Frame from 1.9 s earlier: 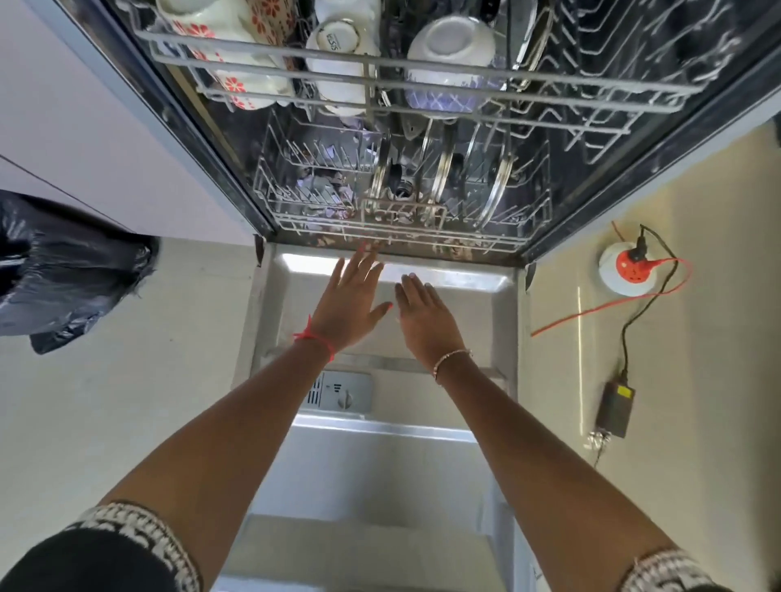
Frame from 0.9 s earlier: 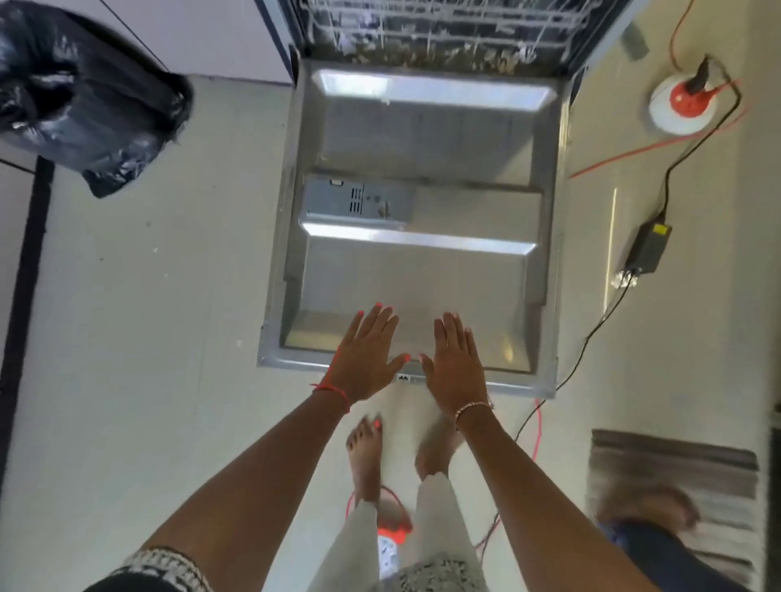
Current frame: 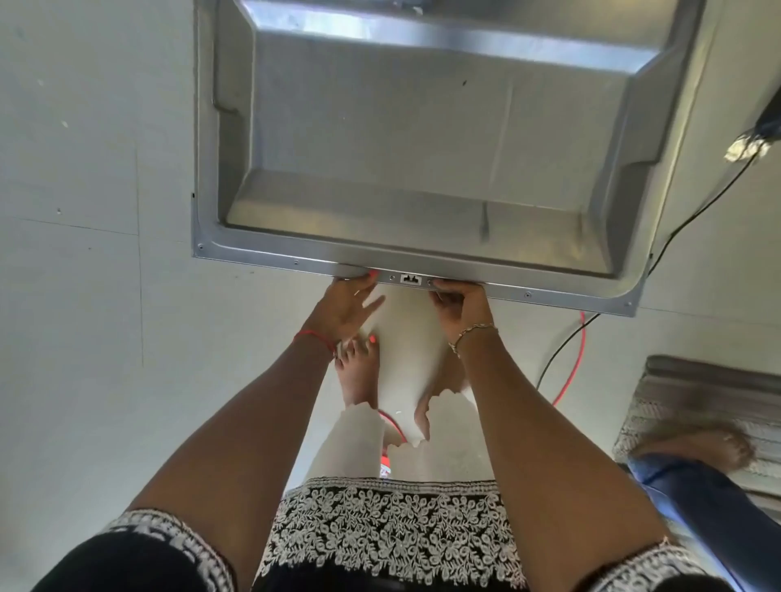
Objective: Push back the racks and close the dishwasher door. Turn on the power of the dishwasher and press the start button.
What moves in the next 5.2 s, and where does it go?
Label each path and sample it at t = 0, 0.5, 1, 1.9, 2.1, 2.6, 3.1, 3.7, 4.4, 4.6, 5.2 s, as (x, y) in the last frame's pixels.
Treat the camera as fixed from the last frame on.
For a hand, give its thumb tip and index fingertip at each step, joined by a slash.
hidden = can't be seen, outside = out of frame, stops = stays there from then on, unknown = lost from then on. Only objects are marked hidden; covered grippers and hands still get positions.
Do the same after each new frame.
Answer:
stainless steel dishwasher door: (433, 116) (445, 42) outside hidden hidden hidden hidden hidden hidden hidden hidden
right hand: (431, 289)/(444, 277) (447, 298)/(449, 291) unknown

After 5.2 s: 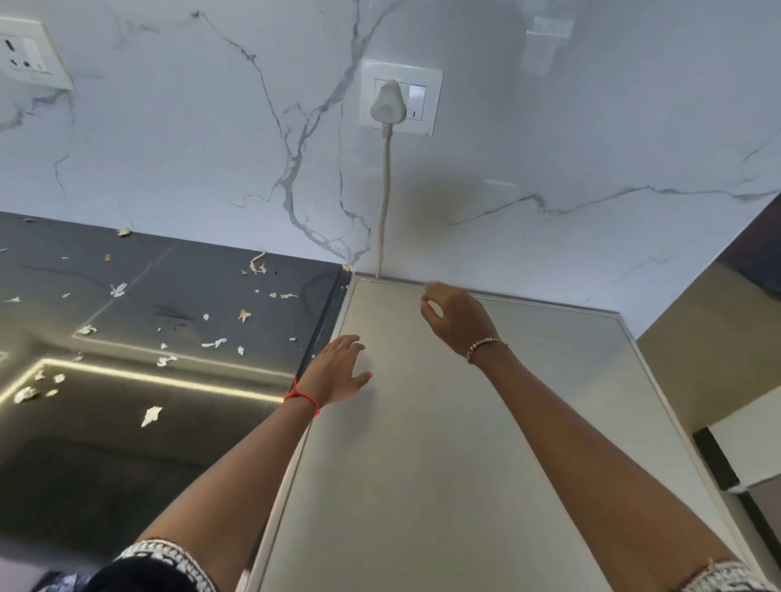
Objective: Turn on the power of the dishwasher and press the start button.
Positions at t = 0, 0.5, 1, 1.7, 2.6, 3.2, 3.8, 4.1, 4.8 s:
left hand: (370, 368)/(363, 339) (384, 312)/(371, 288) (384, 313)/(368, 323) (379, 318)/(368, 306) (356, 416)/(359, 389) outside outside outside outside
right hand: (425, 301)/(427, 304) (409, 177)/(421, 150) (396, 145)/(416, 99) (402, 233)/(413, 186) (422, 410)/(436, 392) outside outside outside outside

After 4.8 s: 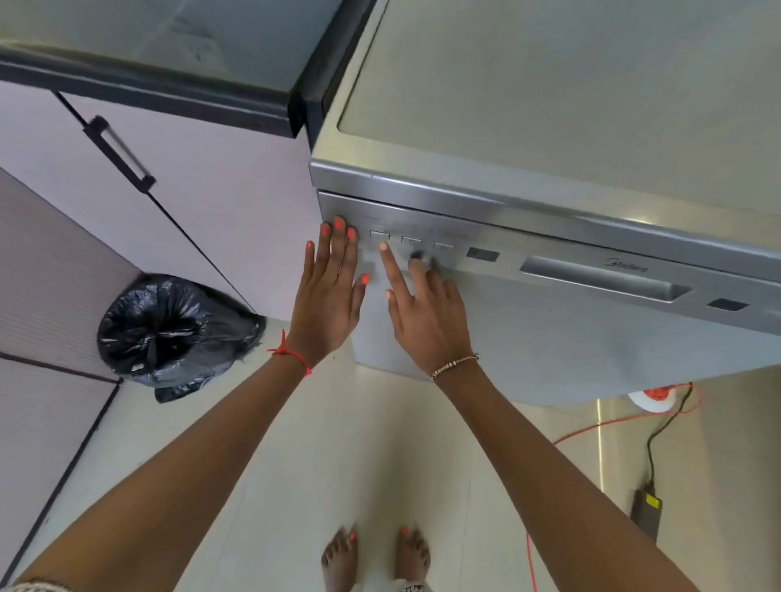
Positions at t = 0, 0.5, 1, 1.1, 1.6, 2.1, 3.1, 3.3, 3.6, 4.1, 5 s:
left hand: (364, 267)/(345, 224) (377, 260)/(351, 229) (377, 252)/(347, 214) (378, 256)/(349, 216) (378, 254)/(348, 219) (376, 257)/(347, 225) (377, 254)/(346, 219) (376, 254)/(349, 219) (372, 257)/(345, 221) (364, 294)/(347, 246) (126, 190)/(144, 141)
right hand: (393, 288)/(391, 242) (393, 268)/(387, 233) (388, 274)/(385, 232) (390, 270)/(388, 233) (409, 284)/(400, 240) (409, 275)/(397, 242) (409, 271)/(394, 242) (409, 271)/(393, 242) (413, 274)/(396, 240) (418, 298)/(399, 242) (311, 127)/(337, 145)

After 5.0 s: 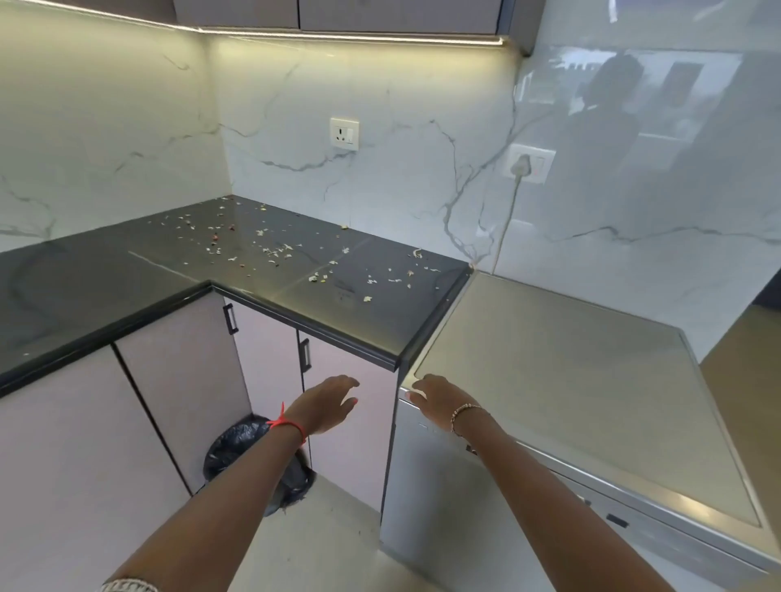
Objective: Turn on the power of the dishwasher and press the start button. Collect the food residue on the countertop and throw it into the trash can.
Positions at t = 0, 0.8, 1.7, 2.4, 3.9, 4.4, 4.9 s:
bunch of vegetable peel scraps: (403, 276) (403, 276) (403, 276) (396, 271) (402, 287) (382, 277) (374, 286)
left hand: (354, 395)/(358, 379) (314, 324)/(319, 318) (357, 273)/(359, 266) (358, 271)/(359, 260) (359, 266)/(358, 260) (359, 267)/(358, 260) (354, 270)/(357, 259)
right hand: (409, 391)/(414, 392) (364, 321)/(371, 326) (412, 278)/(436, 277) (390, 270)/(399, 266) (400, 251)/(410, 249) (381, 265)/(377, 262) (368, 274)/(364, 267)

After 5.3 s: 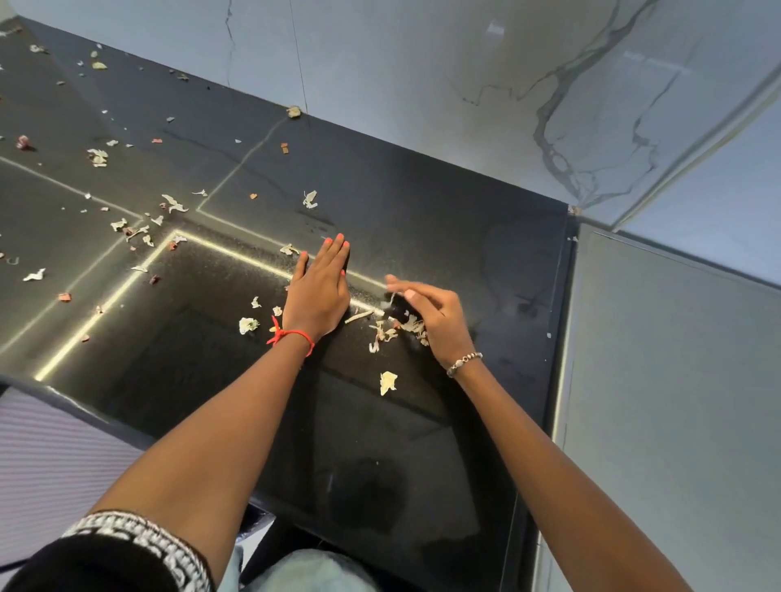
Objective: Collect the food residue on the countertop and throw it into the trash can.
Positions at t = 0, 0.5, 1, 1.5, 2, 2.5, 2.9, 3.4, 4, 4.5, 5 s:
bunch of vegetable peel scraps: (390, 330) (366, 329) (362, 346) (358, 360) (294, 338) (270, 345) (271, 352) (266, 356) (182, 347) (167, 351) (170, 359)
left hand: (340, 268)/(342, 235) (339, 269)/(343, 236) (341, 268)/(347, 244) (328, 282)/(348, 279) (307, 308)/(342, 307) (295, 313)/(300, 311) (288, 319)/(301, 314) (276, 313)/(293, 320) (192, 313)/(190, 315) (178, 316)/(174, 316) (176, 326)/(187, 319)
right hand: (403, 291)/(386, 287) (381, 310)/(378, 281) (360, 341)/(358, 325) (375, 369)/(358, 330) (303, 337)/(305, 316) (382, 353)/(388, 328) (378, 413)/(380, 362) (289, 362)/(280, 347) (269, 305)/(278, 276) (257, 343)/(235, 311) (230, 323)/(226, 313)

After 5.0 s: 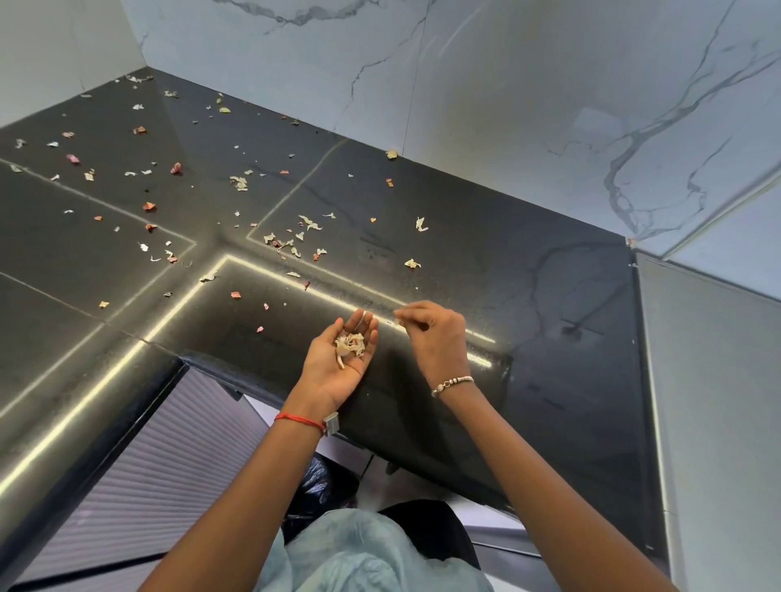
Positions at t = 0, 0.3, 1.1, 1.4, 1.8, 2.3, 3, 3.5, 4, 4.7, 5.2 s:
bunch of vegetable peel scraps: (350, 345) (349, 352) (331, 346) (334, 341) (342, 330) (371, 283) (366, 262) (356, 303) (351, 324) (323, 366) (320, 478)
left hand: (345, 319)/(365, 312) (353, 320)/(371, 312) (329, 320)/(345, 313) (332, 317)/(347, 308) (339, 306)/(357, 295) (369, 262)/(387, 254) (365, 243)/(385, 231) (357, 280)/(375, 271) (350, 300)/(371, 292) (336, 339)/(345, 339) (339, 459)/(361, 470)
right hand: (404, 316)/(398, 308) (361, 343)/(344, 328) (388, 332)/(383, 315) (395, 325)/(383, 331) (412, 287)/(410, 280) (395, 246)/(387, 238) (399, 267)/(397, 246) (387, 346)/(374, 317) (411, 309)/(411, 301) (403, 355)/(402, 329) (374, 389)/(369, 352)

